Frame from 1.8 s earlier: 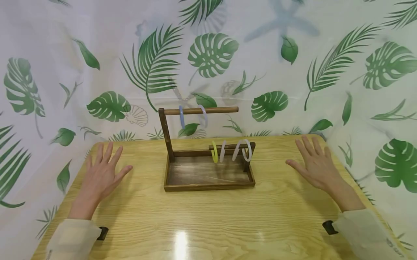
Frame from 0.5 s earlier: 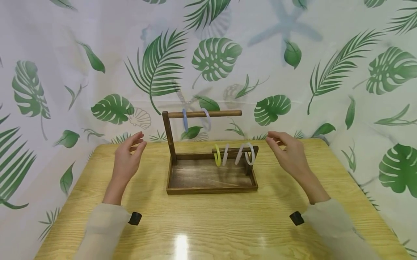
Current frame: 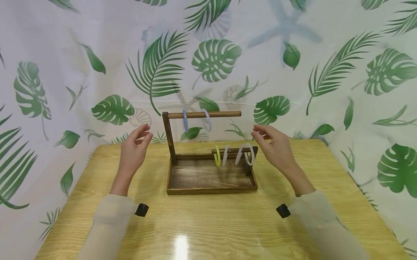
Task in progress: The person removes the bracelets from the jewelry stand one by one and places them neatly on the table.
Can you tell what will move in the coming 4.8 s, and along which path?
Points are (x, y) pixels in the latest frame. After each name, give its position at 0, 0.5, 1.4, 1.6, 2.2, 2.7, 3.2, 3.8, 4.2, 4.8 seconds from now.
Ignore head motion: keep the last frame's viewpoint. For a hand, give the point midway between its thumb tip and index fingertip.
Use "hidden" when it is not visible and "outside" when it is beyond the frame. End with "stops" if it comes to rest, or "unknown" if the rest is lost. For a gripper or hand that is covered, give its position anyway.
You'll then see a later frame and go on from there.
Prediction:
pale lavender bangle: (207, 121) (207, 121) (207, 121) (207, 121) (206, 120) (207, 120) (206, 121) (208, 121) (213, 121) (222, 121)
left hand: (161, 129) (167, 123) (177, 116) stops
right hand: (256, 130) (244, 127) (223, 124) (220, 124) (214, 124) (213, 122) (214, 122) (216, 123) (222, 123) (230, 123)

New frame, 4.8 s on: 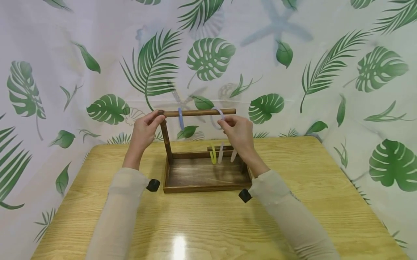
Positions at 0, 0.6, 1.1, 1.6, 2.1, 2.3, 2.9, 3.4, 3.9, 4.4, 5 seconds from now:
pale lavender bangle: (218, 119) (221, 119) (224, 119) (228, 119) (231, 119) (232, 119) (236, 119) (242, 119) (248, 119) (260, 122) (273, 132)
right hand: (225, 121) (227, 122) (231, 121) (235, 122) (238, 122) (239, 122) (241, 121) (245, 120) (255, 121) (266, 124) (279, 133)

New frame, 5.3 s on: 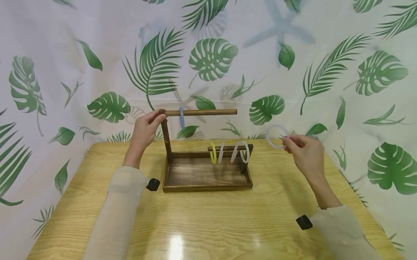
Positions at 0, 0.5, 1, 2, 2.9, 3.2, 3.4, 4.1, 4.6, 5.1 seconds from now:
pale lavender bangle: (278, 137) (280, 145) (278, 150) (269, 159) (256, 169) (252, 174) (248, 177) (242, 183) (237, 187) (234, 192)
right hand: (283, 138) (285, 144) (284, 149) (276, 158) (264, 168) (260, 171) (257, 174) (251, 179) (246, 182) (243, 186)

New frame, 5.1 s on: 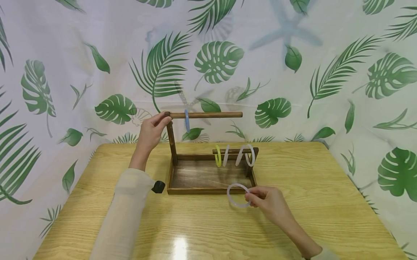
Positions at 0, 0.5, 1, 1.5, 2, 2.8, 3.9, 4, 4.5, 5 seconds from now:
pale lavender bangle: (239, 196) (237, 203) (237, 208) (236, 211) (237, 212) stops
right hand: (248, 189) (246, 196) (245, 201) (245, 203) (245, 204) (246, 202) stops

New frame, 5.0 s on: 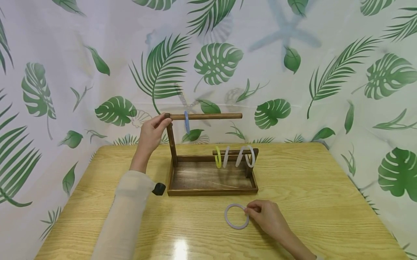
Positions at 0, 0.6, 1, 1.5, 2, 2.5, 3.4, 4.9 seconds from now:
right hand: (249, 203) (251, 189) (248, 173) (244, 160) (242, 158) (235, 150) (214, 136) (196, 126)

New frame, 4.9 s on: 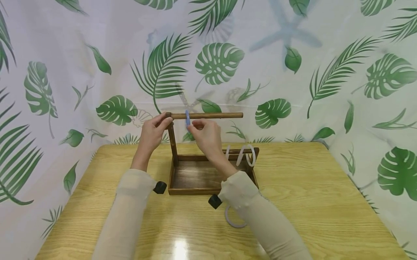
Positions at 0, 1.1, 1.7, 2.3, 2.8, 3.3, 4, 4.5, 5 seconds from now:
blue bangle: (188, 121) (188, 121) (190, 121) (192, 121) (194, 122) (197, 122) (202, 122) (206, 122) (211, 123)
right hand: (197, 125) (197, 124) (201, 123) (203, 124) (205, 125) (209, 124) (214, 124) (217, 124) (222, 124)

